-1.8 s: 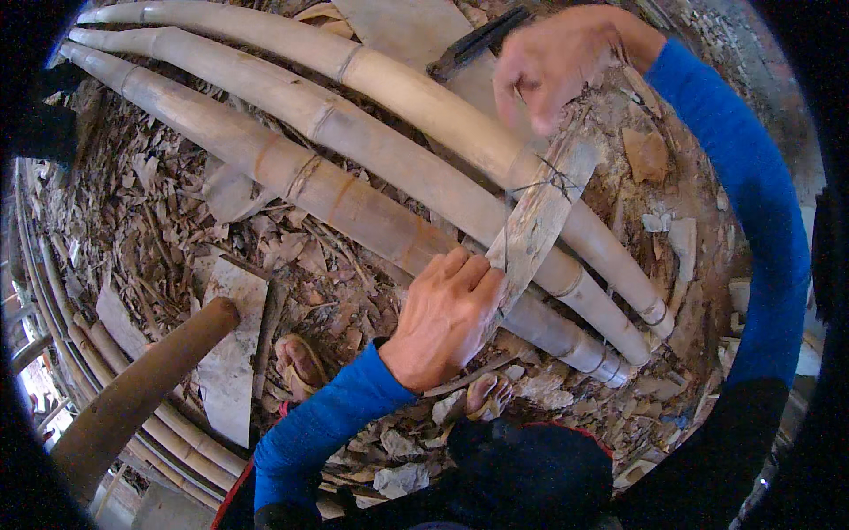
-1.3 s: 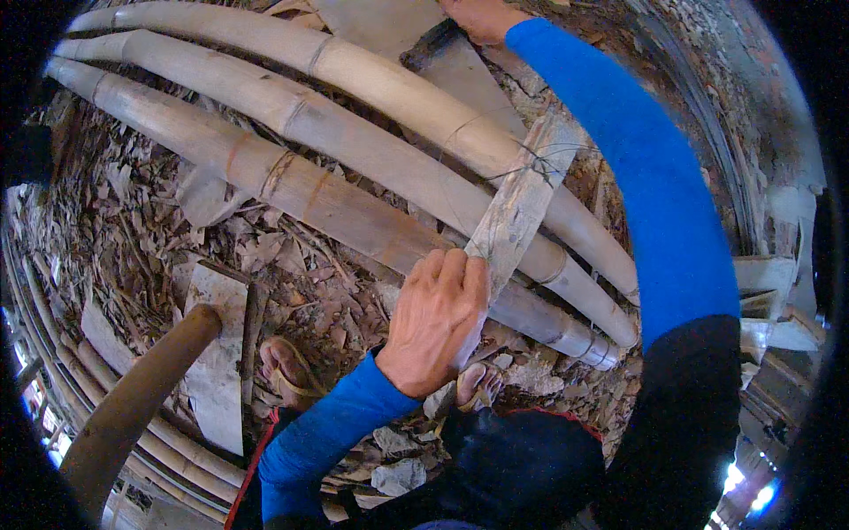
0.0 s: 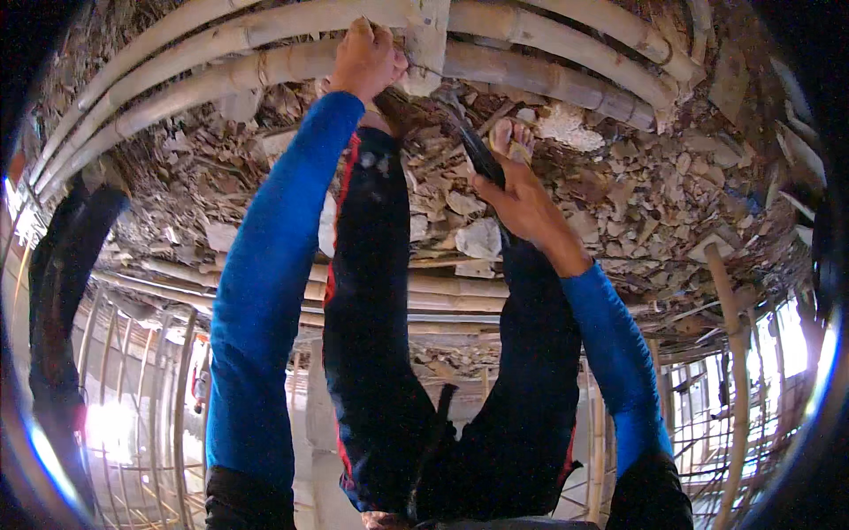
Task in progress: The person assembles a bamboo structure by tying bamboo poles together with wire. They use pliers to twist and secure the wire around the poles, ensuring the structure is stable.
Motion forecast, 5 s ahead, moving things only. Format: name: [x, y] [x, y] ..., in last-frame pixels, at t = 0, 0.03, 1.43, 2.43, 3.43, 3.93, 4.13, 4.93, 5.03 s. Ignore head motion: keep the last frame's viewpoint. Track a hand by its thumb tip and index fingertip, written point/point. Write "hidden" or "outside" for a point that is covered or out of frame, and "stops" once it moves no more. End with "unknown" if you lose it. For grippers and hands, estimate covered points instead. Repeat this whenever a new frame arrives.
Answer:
black long-handled pliers: [478, 148] [470, 152] [507, 257] [524, 215] [503, 129] [505, 130] [493, 127] [488, 101] [494, 97]
thin metal tie wire: [414, 66] [412, 71] [416, 80] hidden [453, 81] [447, 78] [441, 75] [446, 66] [446, 63]
left hand: [390, 38]/[374, 37] [388, 40]/[371, 37] [473, 151]/[473, 124] [445, 66]/[416, 75] [469, 105]/[489, 108] [488, 128]/[483, 123] [484, 131]/[481, 125] [495, 97]/[500, 96] [493, 94]/[500, 98]
right hand: [476, 183]/[482, 172] [469, 182]/[475, 170] [467, 218]/[478, 211] [520, 254]/[530, 231] [506, 169]/[513, 151] [519, 160]/[513, 142] [507, 159]/[510, 144] [521, 117]/[498, 79] [520, 116]/[504, 82]

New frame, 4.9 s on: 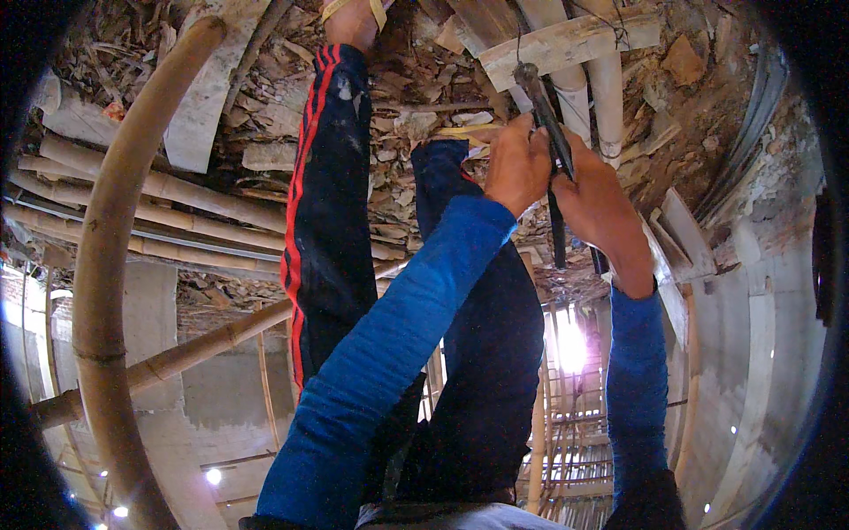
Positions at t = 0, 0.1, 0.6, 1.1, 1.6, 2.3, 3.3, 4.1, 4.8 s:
black long-handled pliers: [554, 146] [555, 143] [554, 145] [530, 156] [533, 150] [525, 162] [509, 165] [460, 176] [493, 171]
thin metal tie wire: [517, 69] [518, 66] [515, 65] [512, 62] [512, 63] [508, 62] [509, 68] [497, 77] [496, 76]
left hand: [542, 132]/[538, 130] [540, 128]/[535, 130] [517, 100]/[516, 117] [503, 76]/[500, 77] [514, 90]/[508, 87] [514, 98]/[513, 92] [486, 93]/[476, 93] [508, 61]/[494, 69] [486, 78]/[480, 77]
right hand: [564, 174]/[558, 127] [560, 169]/[555, 128] [539, 158]/[528, 133] [516, 167]/[508, 121] [527, 164]/[547, 107] [510, 211]/[499, 208] [509, 187]/[472, 170] [447, 240]/[437, 200] [494, 219]/[466, 182]

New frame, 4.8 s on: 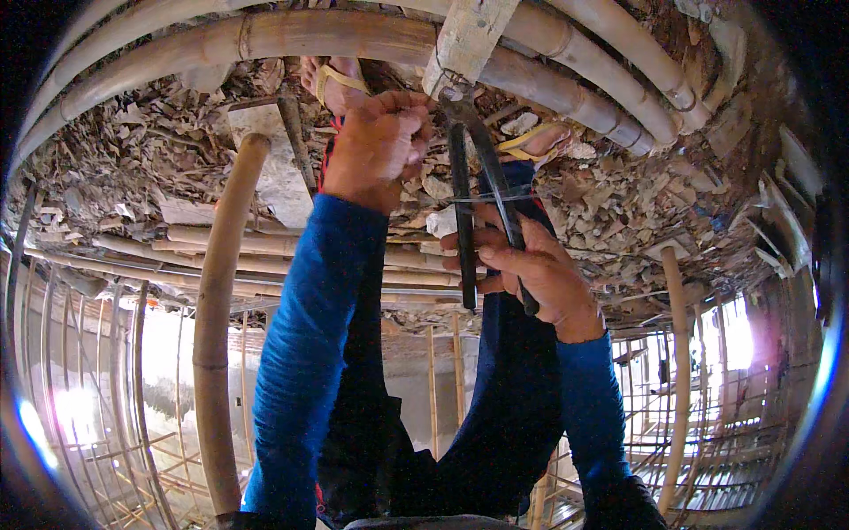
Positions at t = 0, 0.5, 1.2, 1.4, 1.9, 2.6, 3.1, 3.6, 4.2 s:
black long-handled pliers: [482, 192] [472, 179] [455, 181] [465, 174] [468, 152] [465, 177] [475, 164] [472, 171] [479, 174]
thin metal tie wire: [438, 95] [443, 92] [444, 91] [445, 83] [458, 80] [446, 71] [453, 70] [449, 72] [442, 72]
left hand: [422, 106]/[428, 104] [439, 135]/[444, 128] [430, 140]/[433, 138] [434, 152]/[436, 147] [485, 147]/[453, 157] [475, 133]/[471, 168] [499, 178]/[474, 175] [499, 186]/[488, 195] [496, 152]/[489, 161]
right hand: [483, 247]/[464, 211] [469, 237]/[454, 193] [430, 239]/[426, 220] [438, 241]/[439, 224] [432, 221]/[456, 201] [448, 240]/[441, 236] [452, 240]/[469, 216] [456, 249]/[473, 235] [471, 256]/[466, 240]

